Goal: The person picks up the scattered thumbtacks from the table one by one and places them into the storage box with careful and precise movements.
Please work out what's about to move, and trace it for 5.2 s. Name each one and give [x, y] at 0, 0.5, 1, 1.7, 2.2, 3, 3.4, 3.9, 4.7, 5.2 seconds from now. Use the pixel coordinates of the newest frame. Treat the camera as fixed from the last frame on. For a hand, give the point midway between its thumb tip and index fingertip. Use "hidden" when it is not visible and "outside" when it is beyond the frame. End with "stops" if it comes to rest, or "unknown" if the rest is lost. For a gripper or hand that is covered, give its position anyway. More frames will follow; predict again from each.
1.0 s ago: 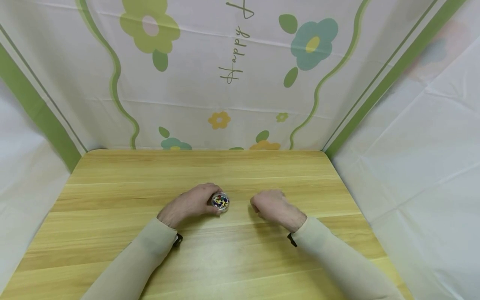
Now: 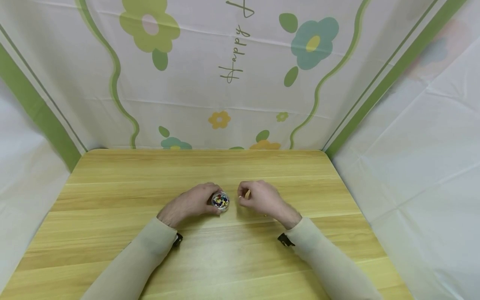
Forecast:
yellow thumbtack: [240, 197] [228, 196] [218, 197] hidden hidden hidden hidden hidden hidden hidden
yellow thumbtack: [266, 215] [266, 215] [266, 215] [266, 215] [266, 215] hidden hidden hidden [227, 196] [222, 198]
right hand: [240, 201] [227, 199] [218, 199] [239, 201] [255, 208] [270, 213] [265, 210] [249, 202] [228, 200] [224, 204]

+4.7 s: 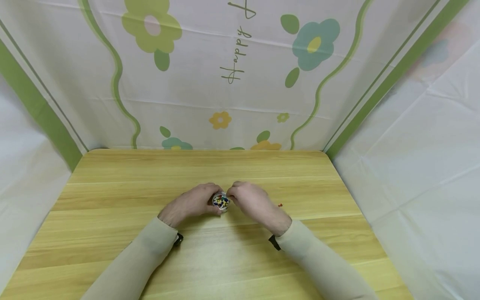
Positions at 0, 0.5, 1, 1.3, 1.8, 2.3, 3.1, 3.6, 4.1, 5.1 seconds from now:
pale thumbtack: [271, 206] [271, 206] hidden hidden hidden hidden hidden hidden [241, 196] [225, 199]
right hand: [229, 200] [225, 205] [237, 201] [250, 200] [265, 206] [273, 210] [269, 204] [256, 201] [239, 199] [226, 204]

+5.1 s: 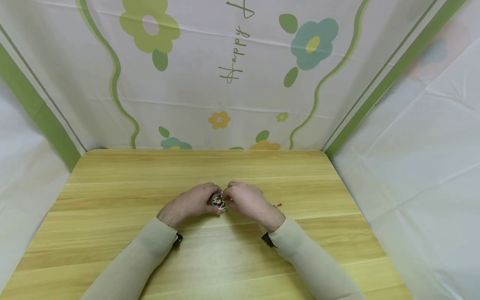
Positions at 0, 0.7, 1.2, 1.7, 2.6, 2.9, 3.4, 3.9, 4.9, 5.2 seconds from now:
small thumbtack: hidden hidden hidden hidden hidden [242, 195] [227, 195] [220, 200] hidden hidden
right hand: [225, 204] [252, 200] [272, 204] [272, 205] [251, 197] [242, 196] [228, 197] [222, 205] [261, 203] [271, 207]

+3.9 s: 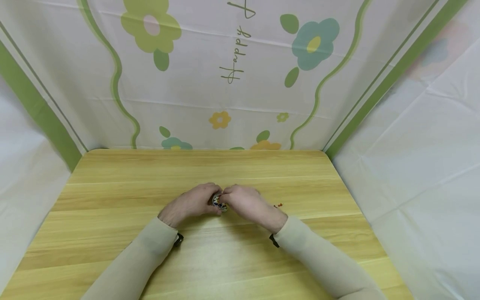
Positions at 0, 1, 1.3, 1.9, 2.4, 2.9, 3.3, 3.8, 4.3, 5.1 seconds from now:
dark red thumbtack: [275, 206] hidden hidden hidden hidden [257, 200] [248, 199] [235, 196] [224, 198] hidden
right hand: [223, 205] [261, 203] [272, 207] [278, 209] [273, 207] [258, 204] [249, 203] [235, 199] [224, 201] [246, 201]

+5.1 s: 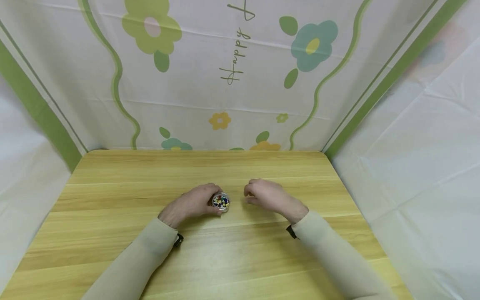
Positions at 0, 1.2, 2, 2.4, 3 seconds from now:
red thumbtack: hidden hidden hidden [267, 185] [250, 183]
right hand: [246, 202] [282, 212] [275, 201] [268, 190] [250, 184]

